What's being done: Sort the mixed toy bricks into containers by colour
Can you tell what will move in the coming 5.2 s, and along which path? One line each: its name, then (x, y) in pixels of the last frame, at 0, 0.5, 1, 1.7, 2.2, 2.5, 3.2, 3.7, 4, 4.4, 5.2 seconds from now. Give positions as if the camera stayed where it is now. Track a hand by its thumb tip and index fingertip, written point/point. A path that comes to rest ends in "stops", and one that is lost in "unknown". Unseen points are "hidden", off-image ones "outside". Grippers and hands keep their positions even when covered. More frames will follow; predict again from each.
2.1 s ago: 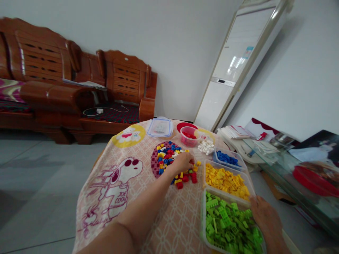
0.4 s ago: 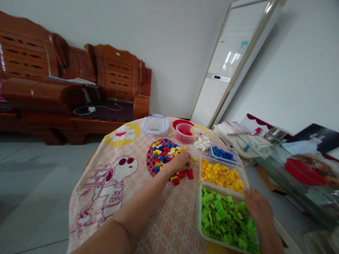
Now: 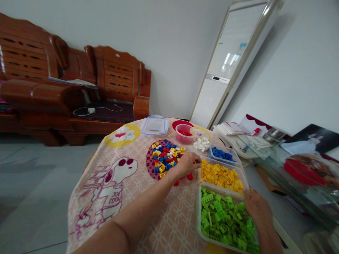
small yellow brick: hidden hidden hidden hidden hidden hidden hidden hidden hidden (197, 164) (204, 169)
left hand: (199, 166)/(200, 164) (200, 168)/(205, 167) (202, 172)/(202, 173) (202, 162)/(203, 164) (202, 163)/(203, 163) (202, 164)/(203, 164) (215, 183)/(217, 183) (194, 166)/(196, 166) (194, 166)/(197, 167) (196, 166)/(198, 166) (207, 170)/(209, 172)
right hand: (246, 190)/(246, 195) (246, 190)/(246, 195) (238, 179)/(234, 173) (205, 177)/(203, 179) (217, 178)/(215, 180) (228, 180)/(223, 177) (230, 180)/(226, 178) (227, 181)/(224, 179) (227, 181)/(224, 181) (227, 181)/(223, 182) (227, 181)/(223, 184)

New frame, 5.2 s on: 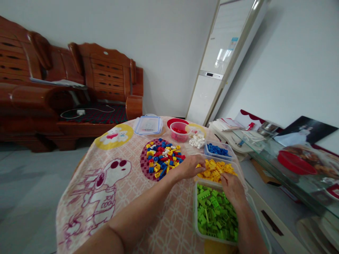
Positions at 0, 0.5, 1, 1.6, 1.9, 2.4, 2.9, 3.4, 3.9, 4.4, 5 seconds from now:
small yellow brick: hidden hidden hidden hidden hidden hidden hidden (186, 158) (196, 161) hidden hidden
left hand: (203, 167)/(205, 168) (176, 163)/(177, 162) (177, 162)/(181, 163) (182, 166)/(183, 166) (191, 161)/(191, 162) (180, 152)/(183, 151) (174, 159)/(175, 159) (184, 156)/(185, 157) (196, 163)/(197, 165) (183, 152)/(186, 152) (183, 162)/(185, 162)

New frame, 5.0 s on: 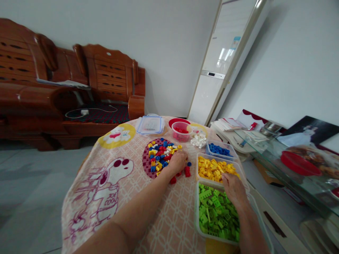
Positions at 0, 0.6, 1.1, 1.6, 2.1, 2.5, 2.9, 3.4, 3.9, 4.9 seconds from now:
left hand: (184, 162)/(186, 161) (204, 168)/(207, 166) (176, 152)/(178, 152) (172, 159)/(175, 158) (175, 152)/(178, 152) (181, 159)/(183, 158) (180, 158)/(182, 158) (188, 157)/(190, 156) (201, 170)/(205, 169) (180, 162)/(184, 162)

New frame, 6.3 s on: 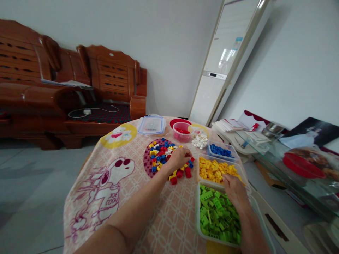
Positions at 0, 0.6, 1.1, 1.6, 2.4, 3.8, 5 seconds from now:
left hand: (189, 159)/(192, 158) (186, 165)/(187, 164) (194, 162)/(195, 162) (199, 167)/(201, 165) (175, 156)/(178, 154) (200, 167)/(203, 164) (185, 161)/(189, 157)

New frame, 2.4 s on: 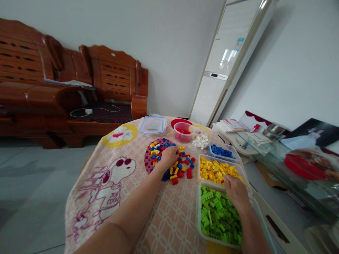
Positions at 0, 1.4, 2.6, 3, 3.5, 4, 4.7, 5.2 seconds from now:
left hand: (176, 156)/(178, 154) (201, 168)/(204, 165) (186, 161)/(190, 158) (189, 163)/(189, 159) (186, 161)/(187, 160) (186, 161)/(187, 162) (200, 163)/(203, 161) (194, 158)/(199, 155)

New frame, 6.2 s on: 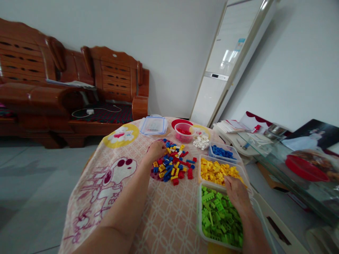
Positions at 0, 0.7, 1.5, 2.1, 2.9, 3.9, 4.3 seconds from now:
pile of mixed toy bricks: (171, 163) (171, 163) (172, 162) (174, 155) stops
left hand: (164, 150)/(165, 154) (203, 168)/(207, 166) (171, 175)/(170, 155) (185, 167)/(185, 156) (185, 158)/(185, 158) (204, 168)/(207, 164) (183, 158)/(186, 157)

